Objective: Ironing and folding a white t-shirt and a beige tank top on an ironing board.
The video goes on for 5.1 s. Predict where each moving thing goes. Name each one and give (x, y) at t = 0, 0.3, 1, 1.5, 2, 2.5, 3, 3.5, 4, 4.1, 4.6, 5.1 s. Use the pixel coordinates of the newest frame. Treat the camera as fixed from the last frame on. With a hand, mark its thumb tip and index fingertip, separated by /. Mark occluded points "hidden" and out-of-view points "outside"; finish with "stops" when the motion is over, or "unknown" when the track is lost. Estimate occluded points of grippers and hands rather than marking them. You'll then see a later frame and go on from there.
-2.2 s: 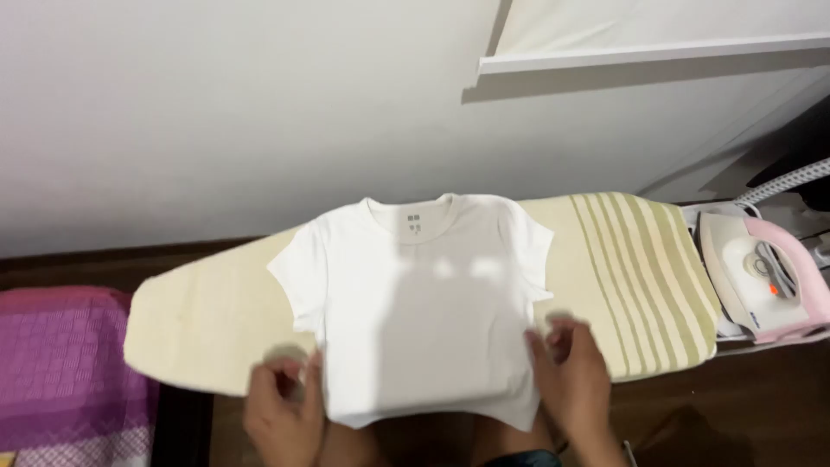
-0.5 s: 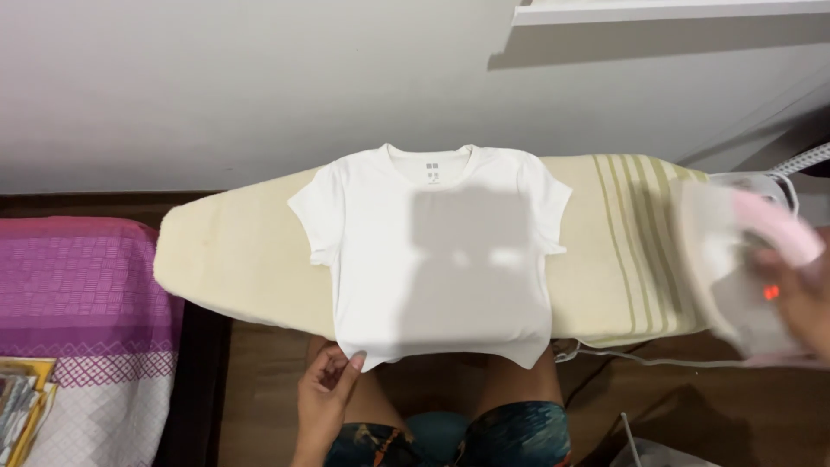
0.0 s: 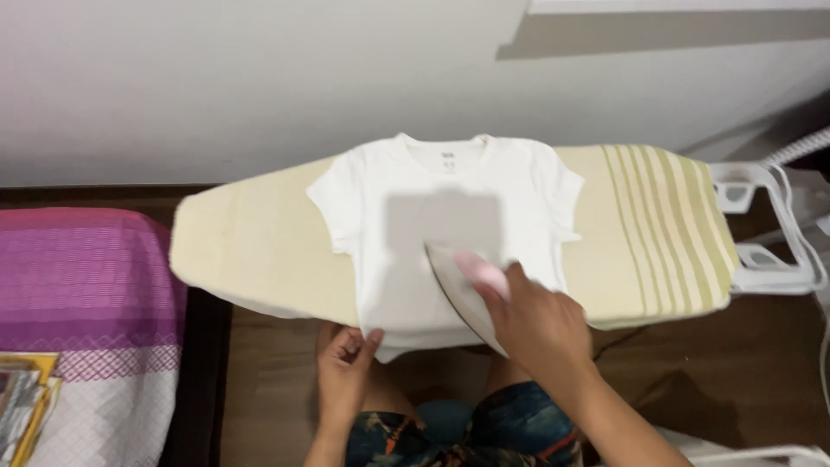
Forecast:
white t-shirt: (441, 233) (461, 238) (456, 248) (465, 251) (467, 255) (549, 149) (451, 90) (508, 83) (442, 181) (445, 114) (440, 187) (444, 225)
pink and white iron: (473, 285) (441, 278) (681, 258) (695, 273) stops
left hand: (377, 334)/(379, 339) (382, 339)/(383, 339) (381, 346)/(384, 347) (396, 337)/(399, 340) (360, 252)/(342, 194) (318, 68)/(341, 45) outside outside outside outside (329, 251)/(350, 232) (344, 279)/(349, 271)
right hand: (481, 284)/(512, 275) (455, 286)/(484, 272) (692, 241)/(737, 246) (422, 358)/(418, 310) (444, 345)/(426, 313) (798, 64)/(759, 68) outside outside/(810, 2) (676, 20)/(653, 26) outside (604, 229)/(590, 221) (560, 274)/(558, 270)

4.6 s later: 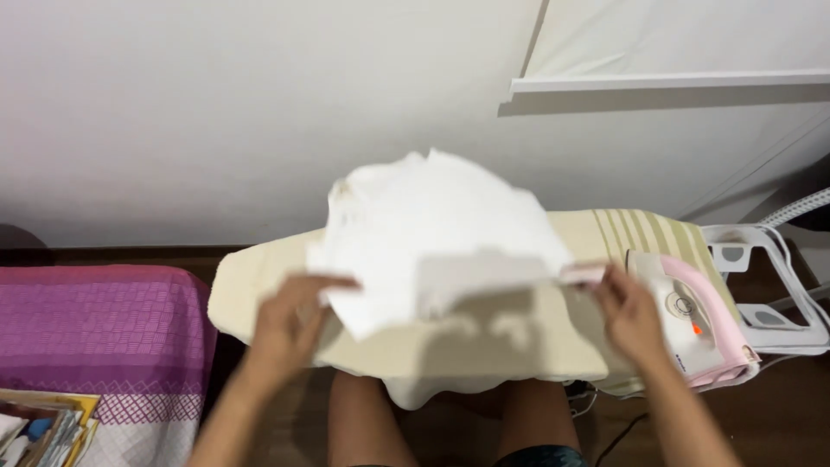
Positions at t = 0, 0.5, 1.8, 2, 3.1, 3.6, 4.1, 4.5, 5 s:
white t-shirt: (434, 240) (440, 266) (437, 253) (437, 252) (379, 272) (442, 252) (483, 136) (465, 271) (436, 238)
pink and white iron: (691, 318) (691, 318) (691, 318) (691, 318) (691, 318) (691, 318) (691, 318) (691, 318) (663, 301)
left hand: (331, 299)/(350, 282) (347, 324)/(353, 316) (356, 301)/(327, 301) (354, 298)/(323, 288) (441, 275)/(415, 260) (317, 146)/(325, 142) (351, 100)/(364, 91) (376, 338)/(389, 323) (365, 249)/(351, 247)
right hand: (593, 279)/(580, 271) (556, 322)/(554, 318) (532, 282)/(559, 281) (532, 282)/(556, 273) (481, 190)/(480, 196) (638, 58)/(648, 57) (637, 74)/(643, 67) (560, 324)/(570, 317) (674, 290)/(722, 304)

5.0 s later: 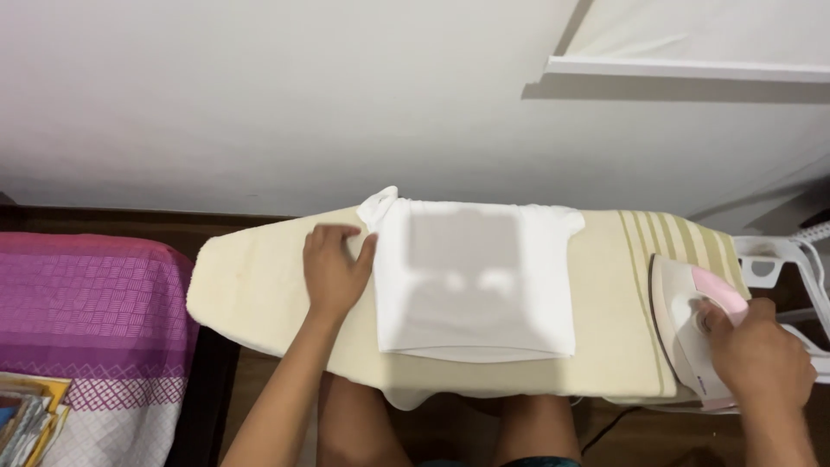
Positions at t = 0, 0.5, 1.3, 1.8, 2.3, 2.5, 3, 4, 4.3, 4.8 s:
white t-shirt: (472, 275) (472, 275) (472, 275) (472, 275) (489, 290) (496, 300) (480, 327) (480, 271) (486, 272) (422, 283)
pink and white iron: (694, 324) (419, 262) (482, 256) (584, 296) (720, 313) (720, 313) (720, 313) (418, 278) (400, 268) (452, 255)
left hand: (371, 241)/(355, 237) (361, 213)/(353, 221) (383, 227)/(370, 212) (433, 286)/(402, 229) (393, 300)/(379, 310) (382, 325)/(378, 329) (375, 406)/(372, 412) (354, 229)/(345, 225) (350, 225)/(344, 231) (342, 225)/(336, 232)
right hand: (705, 311)/(755, 331) (434, 251)/(462, 251) (488, 253)/(522, 250) (596, 280)/(639, 282) (562, 299)/(580, 313) (587, 339)/(588, 348) (584, 415)/(585, 422) (435, 285)/(454, 271) (413, 255)/(439, 243) (473, 269)/(494, 269)

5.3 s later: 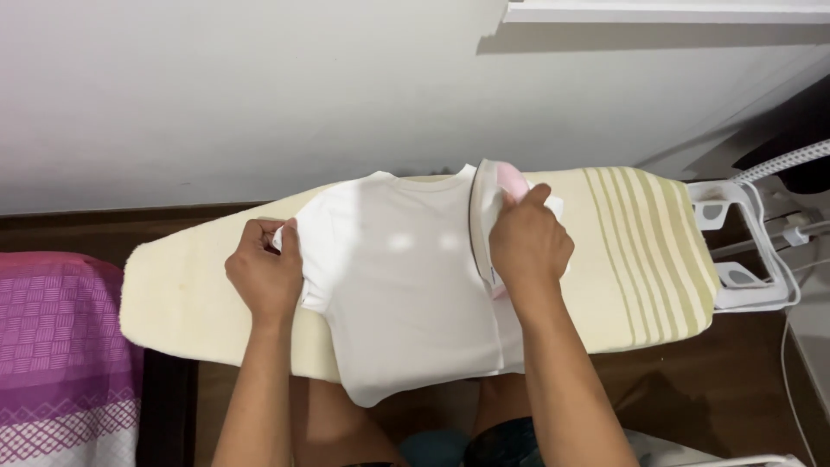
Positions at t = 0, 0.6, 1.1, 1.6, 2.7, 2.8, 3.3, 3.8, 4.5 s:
white t-shirt: (418, 279) (426, 283) (455, 283) (455, 283) (425, 283) (425, 282) (427, 295) (427, 291) (441, 319)
pink and white iron: (493, 214) (518, 311) (727, 279) (761, 257) stops
left hand: (290, 222)/(285, 230) (286, 224)/(280, 235) (463, 318)/(449, 262) (348, 292)/(315, 253) (541, 230)/(528, 213) (531, 222)/(523, 211) (443, 208)/(440, 219) (484, 204)/(449, 187) (478, 257)/(433, 266)
right hand: (512, 207)/(542, 210) (542, 312)/(568, 304) (756, 263)/(783, 274) unknown

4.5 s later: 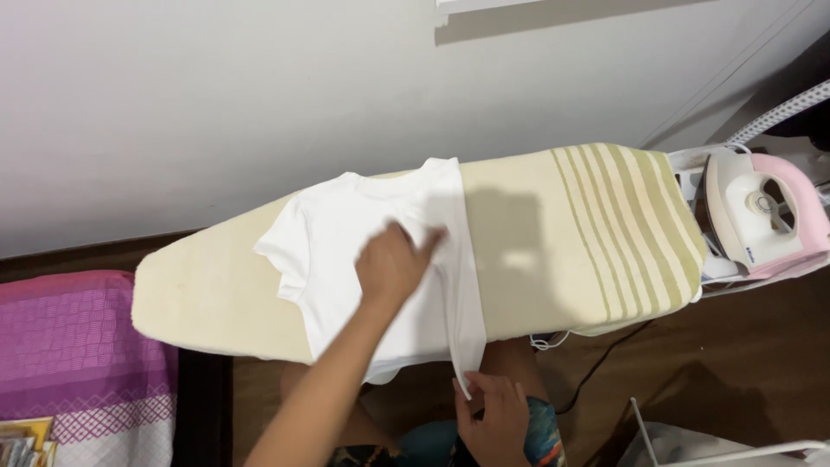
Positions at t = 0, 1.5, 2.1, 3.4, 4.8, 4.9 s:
white t-shirt: (415, 296) (384, 271) (377, 261) (393, 290) (378, 276) (378, 275)
left hand: (445, 235)/(406, 247) (449, 370)/(432, 359) (404, 295)/(383, 283) (416, 216)/(398, 211) (294, 224)/(284, 229) (294, 219)/(289, 225)
right hand: (459, 387)/(469, 376) (426, 200)/(417, 194) (456, 224)/(470, 199) (434, 317)/(446, 269) (318, 372)/(339, 360) (322, 372)/(338, 367)

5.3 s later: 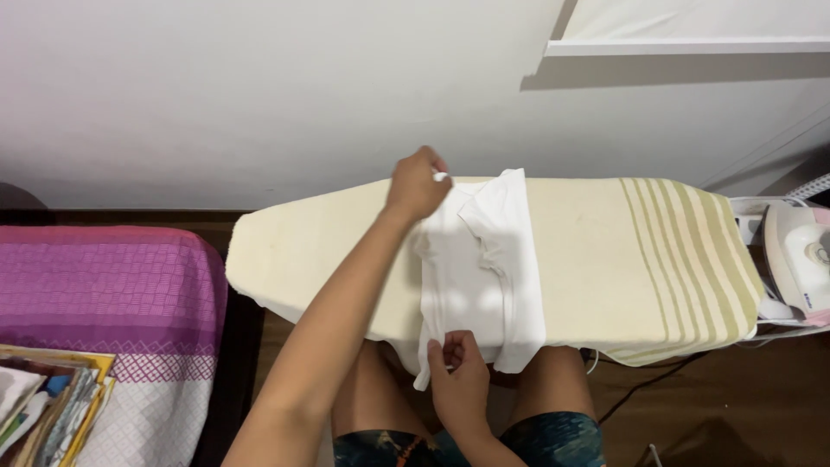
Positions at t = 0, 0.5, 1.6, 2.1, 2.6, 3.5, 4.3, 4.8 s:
white t-shirt: (480, 270) (481, 274) (475, 266) (476, 253) (487, 264) (483, 279) (482, 289) (479, 298)
left hand: (445, 179)/(435, 168) (469, 190)/(461, 181) (441, 182)/(433, 177) (430, 291)/(434, 284) (459, 300)/(468, 300) (452, 360)/(444, 365) (448, 382)/(452, 380) (444, 406)/(418, 369)
right hand: (431, 342)/(439, 346) (456, 354)/(449, 353) (485, 208)/(496, 210) (480, 335)/(489, 336) (473, 372)/(476, 372) (526, 353)/(528, 357) (530, 376)/(525, 380) (531, 402)/(541, 382)

